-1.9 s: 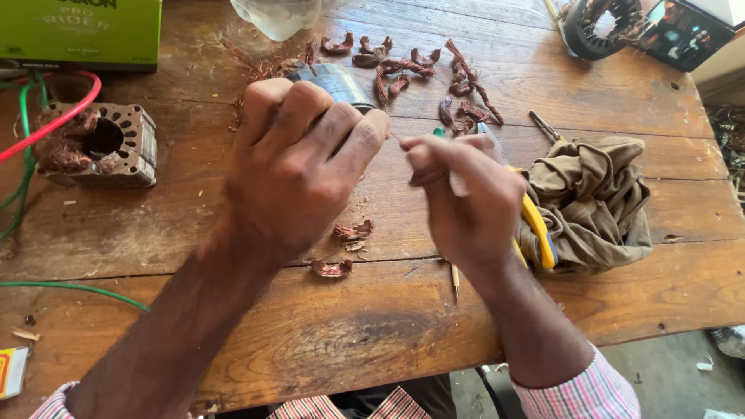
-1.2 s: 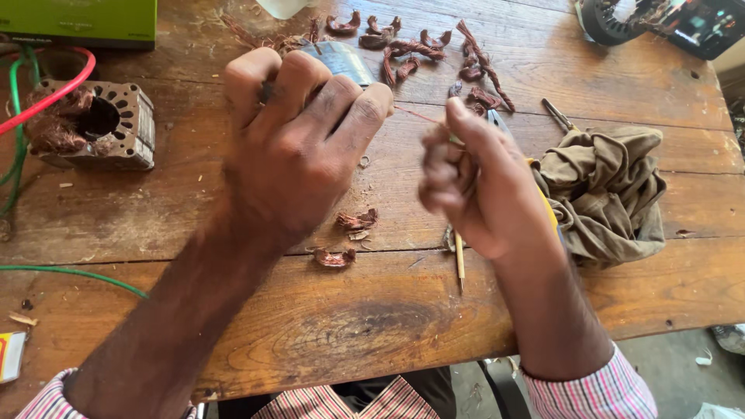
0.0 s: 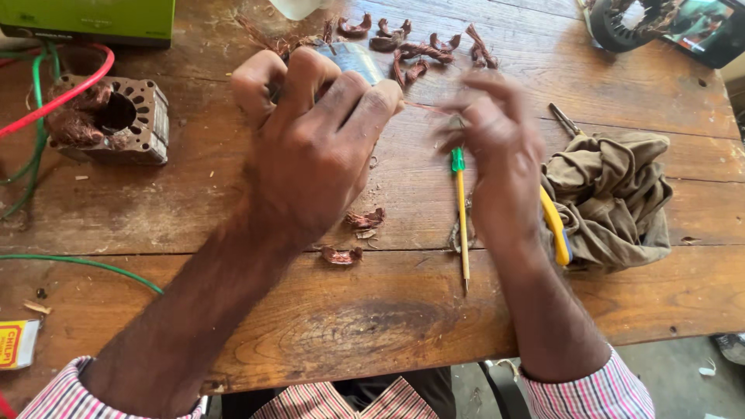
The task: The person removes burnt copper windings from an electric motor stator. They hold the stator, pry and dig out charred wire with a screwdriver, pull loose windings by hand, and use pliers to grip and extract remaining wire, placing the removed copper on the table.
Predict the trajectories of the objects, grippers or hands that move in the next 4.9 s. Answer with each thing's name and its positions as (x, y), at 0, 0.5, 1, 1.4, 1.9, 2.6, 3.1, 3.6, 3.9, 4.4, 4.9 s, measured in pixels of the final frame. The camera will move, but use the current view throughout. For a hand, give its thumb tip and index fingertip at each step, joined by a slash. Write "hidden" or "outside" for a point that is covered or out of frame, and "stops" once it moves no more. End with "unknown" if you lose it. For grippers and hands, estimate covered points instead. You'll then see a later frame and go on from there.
round black motor stator: (338, 77) (328, 59) (326, 41) (342, 39) (368, 25) (382, 32) (373, 46) (390, 41) (380, 37) (381, 35) (384, 16)
thin copper wire strand: (421, 106) (412, 95) (403, 85) (410, 89) (442, 70) (436, 97) (433, 73) (461, 74) (463, 62) (446, 80) (465, 59)
left hand: (370, 111)/(380, 105) (372, 108)/(381, 91) (369, 98)/(367, 83) (374, 103)/(380, 78) (408, 78)/(401, 69) (433, 54)/(432, 56) (377, 38)/(381, 32) (404, 48)/(391, 36) (412, 45)/(399, 42) (407, 33)/(394, 31) (441, 43)/(417, 47)
right hand: (464, 104)/(451, 104) (445, 104)/(431, 115) (425, 95)/(433, 82) (430, 99)/(413, 108) (460, 89)/(466, 70) (438, 122)/(424, 108) (451, 108)/(437, 99) (486, 84)/(498, 54) (498, 75)/(497, 50) (469, 91)/(481, 57) (518, 71)/(508, 68)

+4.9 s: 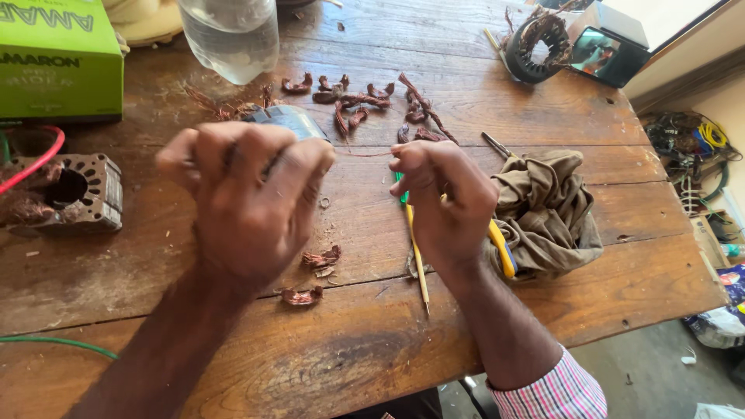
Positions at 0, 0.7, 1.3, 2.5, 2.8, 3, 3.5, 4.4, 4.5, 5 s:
round black motor stator: (284, 140) (276, 140) (286, 145) (286, 158) (267, 165) (276, 160) (281, 136) (305, 130) stops
left hand: (340, 148)/(321, 153) (362, 176)/(341, 170) (326, 145)/(299, 125) (266, 126)/(264, 120) (241, 135)/(242, 128) (251, 130)/(250, 128) (256, 106)/(255, 107) (289, 101)/(257, 92) (285, 99)/(245, 81) (286, 102)/(253, 86)
right hand: (412, 157)/(405, 154) (380, 202)/(368, 217) (425, 177)/(410, 200) (290, 207)/(288, 181) (270, 204)/(268, 179) (269, 202)/(274, 175) (289, 171)/(289, 155) (324, 173)/(329, 163) (328, 171)/(329, 158) (319, 179)/(314, 142)

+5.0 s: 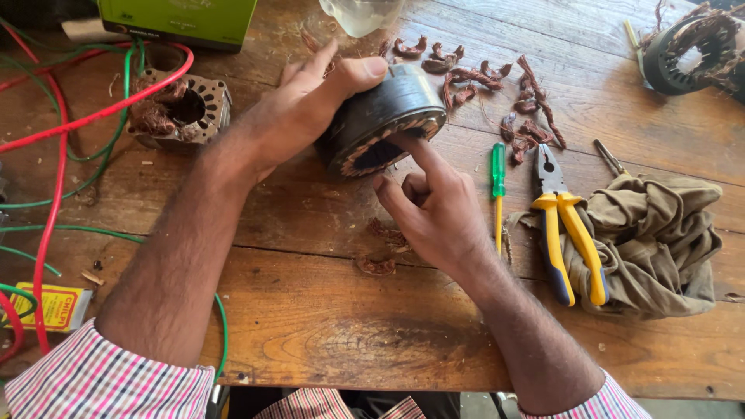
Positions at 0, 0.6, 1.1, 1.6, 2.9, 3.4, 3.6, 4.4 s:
round black motor stator: (382, 120) (380, 121) (378, 123) (376, 121) (362, 137) (373, 138) (382, 136) (391, 133)
left hand: (370, 75)/(332, 45) (368, 68)/(367, 66) (368, 82)/(327, 58) (365, 76)/(314, 41) (355, 106)/(358, 86) (365, 118)/(338, 94) (370, 114)/(343, 97) (383, 97)/(377, 94)
right hand: (384, 182)/(390, 133) (391, 177)/(385, 129) (364, 198)/(372, 142) (391, 175)/(377, 140) (353, 188)/(367, 167) (384, 198)/(392, 169) (492, 130)/(491, 134) (387, 170)/(400, 167)

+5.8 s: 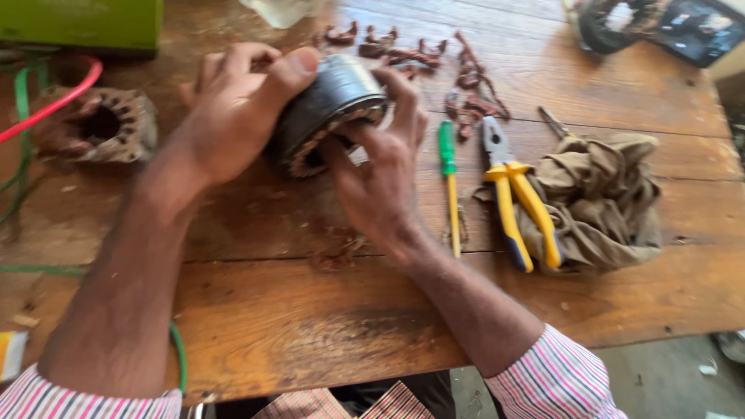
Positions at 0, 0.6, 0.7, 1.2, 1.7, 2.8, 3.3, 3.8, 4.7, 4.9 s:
round black motor stator: (326, 114) (346, 119) (349, 117) (357, 114) (356, 120) (336, 142) (348, 122) (353, 91) (325, 99) (322, 100)
yellow-handled pliers: (512, 186) (512, 186) (512, 186) (512, 186) (512, 186) (554, 225) (620, 267) (389, 228) (383, 174) (396, 194)
left hand: (301, 73)/(273, 64) (331, 77)/(337, 71) (334, 75)/(343, 78) (343, 65)/(300, 49) (342, 62)/(294, 50) (306, 85)/(283, 69) (325, 43)/(356, 78) (331, 19)/(358, 39) (308, 31)/(327, 72) (303, 37)/(307, 73)
right hand: (324, 148)/(326, 136) (339, 154)/(344, 129) (338, 152)/(346, 135) (354, 142)/(360, 112) (497, 170)/(485, 150) (544, 264)/(574, 259) (598, 314)/(551, 293) (425, 273)/(395, 267) (378, 207)/(354, 214) (417, 256)/(372, 244)

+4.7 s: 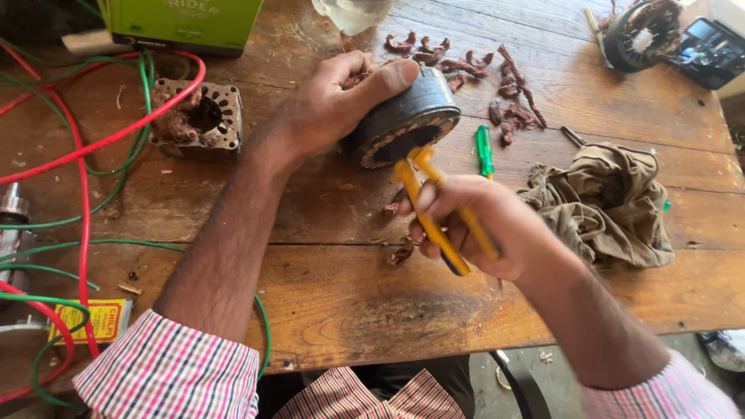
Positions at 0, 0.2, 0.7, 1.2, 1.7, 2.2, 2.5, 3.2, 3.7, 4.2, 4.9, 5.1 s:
round black motor stator: (399, 118) (396, 118) (410, 124) (415, 122) (401, 128) (407, 134) (407, 142) (453, 140) (495, 99) (514, 127) (504, 124) (504, 124)
yellow-handled pliers: (424, 177) (434, 193) (424, 212) (429, 234) (446, 237) (454, 273) (499, 265) (580, 192) stops
green-handled screwdriver: (487, 169) (487, 169) (487, 169) (487, 169) (487, 169) (487, 169) (487, 169) (523, 203) (629, 85) (641, 244) (552, 239) (556, 237)
left hand: (403, 72)/(395, 96) (398, 76)/(379, 95) (412, 78)/(397, 100) (440, 119)/(403, 63) (425, 133)/(402, 98) (435, 138)/(418, 105) (419, 141)/(403, 99) (469, 136)/(463, 93) (516, 107)/(517, 53) (492, 198)/(564, 121) (477, 187)/(548, 122) (477, 188)/(548, 123)
right hand: (433, 201)/(414, 205) (466, 237)/(431, 227) (457, 248)/(433, 246) (464, 275)/(456, 269) (485, 273)/(454, 262) (480, 323)/(451, 321) (490, 311)/(484, 291) (512, 194)/(522, 188) (584, 120)/(591, 102) (548, 234)/(580, 214) (507, 230)/(500, 199) (509, 227)/(503, 197)

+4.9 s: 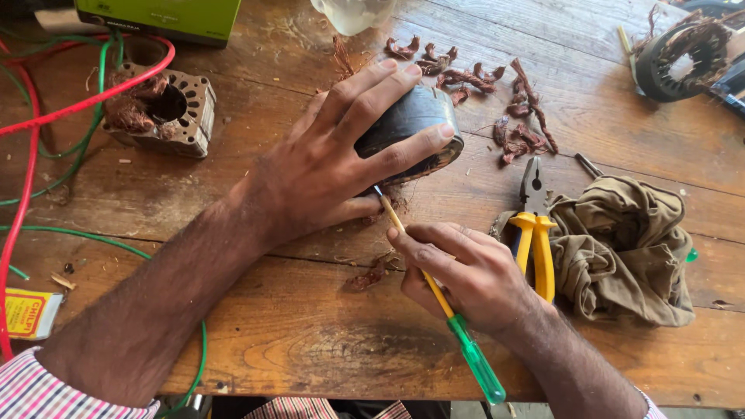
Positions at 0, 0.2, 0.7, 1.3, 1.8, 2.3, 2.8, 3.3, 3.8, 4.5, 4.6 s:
round black motor stator: (403, 135) (404, 134) (407, 136) (408, 130) (409, 134) (412, 130) (405, 129) (412, 141) (419, 146) (401, 143) (404, 143)
green-handled screwdriver: (442, 300) (447, 299) (443, 303) (458, 295) (442, 302) (440, 301) (465, 302) (476, 290) (472, 288) stops
left hand: (382, 214)/(444, 136) (382, 216)/(445, 137) (389, 211)/(439, 138) (388, 207)/(445, 131) (386, 205)/(441, 134) (388, 199)/(446, 130) (387, 192)/(440, 126) (389, 195)/(445, 141) (405, 187)/(450, 143) (404, 196)/(375, 172) (405, 198)/(379, 177)
right hand: (411, 274)/(392, 235) (414, 270)/(397, 232) (414, 270)/(394, 232) (419, 250)/(404, 219) (412, 269)/(394, 236) (423, 270)/(399, 233) (423, 236)/(408, 219) (463, 243)/(451, 227) (463, 247)/(462, 227) (459, 245)/(454, 227) (459, 246)/(456, 228)

